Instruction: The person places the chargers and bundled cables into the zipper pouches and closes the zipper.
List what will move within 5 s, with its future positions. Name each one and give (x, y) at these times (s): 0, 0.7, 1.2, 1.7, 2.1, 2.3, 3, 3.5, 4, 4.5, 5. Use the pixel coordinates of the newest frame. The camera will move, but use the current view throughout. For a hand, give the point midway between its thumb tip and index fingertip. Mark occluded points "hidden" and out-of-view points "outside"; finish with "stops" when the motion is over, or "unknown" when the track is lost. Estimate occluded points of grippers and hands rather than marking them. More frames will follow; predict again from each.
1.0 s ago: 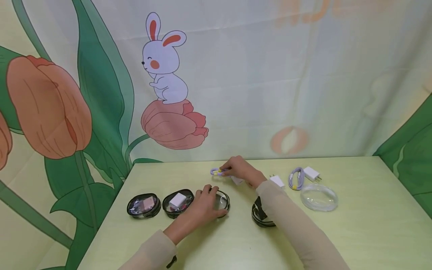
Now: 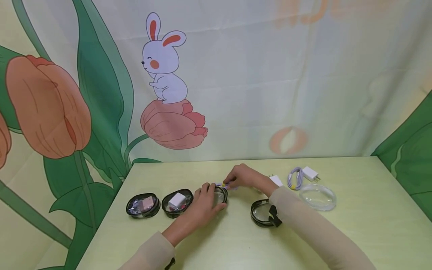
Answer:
purple bundled cable: (222, 186) (227, 194) (229, 199) (222, 198) stops
right hand: (220, 180) (224, 192) (224, 190) (218, 186) (217, 185) (217, 184) (220, 188) (220, 186) (228, 172) (223, 175) (220, 174)

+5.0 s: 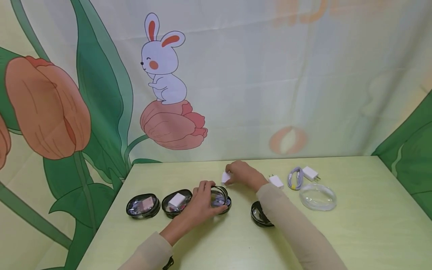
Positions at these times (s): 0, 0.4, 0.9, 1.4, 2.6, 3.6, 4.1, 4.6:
white charger: (226, 177) (225, 180) (223, 179) (225, 178) (227, 181) (219, 192) (217, 195) (218, 197)
right hand: (220, 174) (220, 174) (218, 175) (219, 175) (220, 177) (219, 183) (218, 185) (218, 175)

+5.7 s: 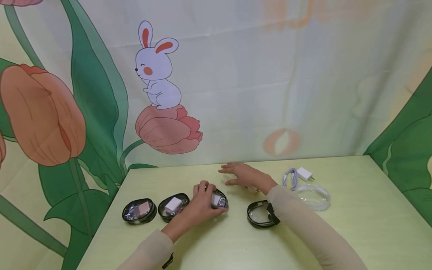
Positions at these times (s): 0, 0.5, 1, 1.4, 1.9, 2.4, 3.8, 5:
left hand: (216, 192) (206, 197) (214, 199) (210, 198) (213, 196) (214, 196) (214, 193) (208, 192)
right hand: (217, 173) (219, 178) (220, 183) (220, 183) (221, 186) (222, 185) (227, 189) (222, 184)

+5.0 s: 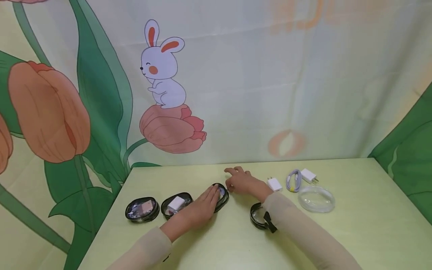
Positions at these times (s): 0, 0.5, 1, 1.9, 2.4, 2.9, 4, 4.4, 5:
right hand: (225, 184) (224, 192) (223, 185) (224, 191) (225, 193) (225, 187) (225, 194) (226, 191) (218, 197)

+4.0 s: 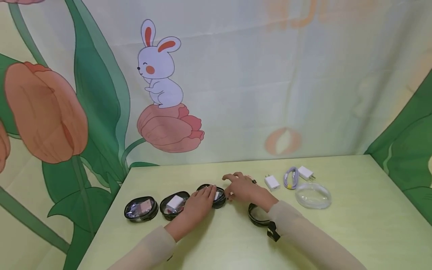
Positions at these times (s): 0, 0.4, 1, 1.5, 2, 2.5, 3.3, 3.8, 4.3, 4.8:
white charger: (217, 195) hidden hidden hidden hidden (209, 198) stops
black-rimmed clear zipper pouch: (262, 214) (262, 214) (262, 214) (262, 214) (262, 214) (262, 214) (266, 209) (255, 208) (251, 206) (250, 207)
left hand: (208, 187) (210, 190) (208, 187) (208, 188) (211, 192) (231, 197) (253, 208) (251, 205) (248, 202) (250, 197)
right hand: (223, 192) (224, 190) (216, 195) (215, 197) (232, 185) (249, 177) (253, 178) (253, 178) (253, 178) (246, 176)

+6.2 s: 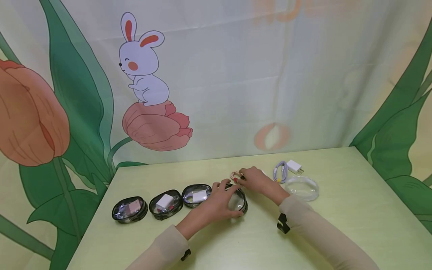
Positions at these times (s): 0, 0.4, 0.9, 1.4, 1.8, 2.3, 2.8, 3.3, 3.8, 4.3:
pink bundled cable: (238, 178) (237, 179) (237, 178) (237, 178) (236, 175) (237, 173) (239, 173) (241, 183) (243, 187) hidden
left hand: (235, 192) (235, 191) (236, 191) (237, 191) (236, 190) (236, 189) (233, 183) stops
right hand: (232, 174) (230, 176) (231, 173) (230, 174) (230, 170) (231, 168) (234, 168) (232, 179) stops

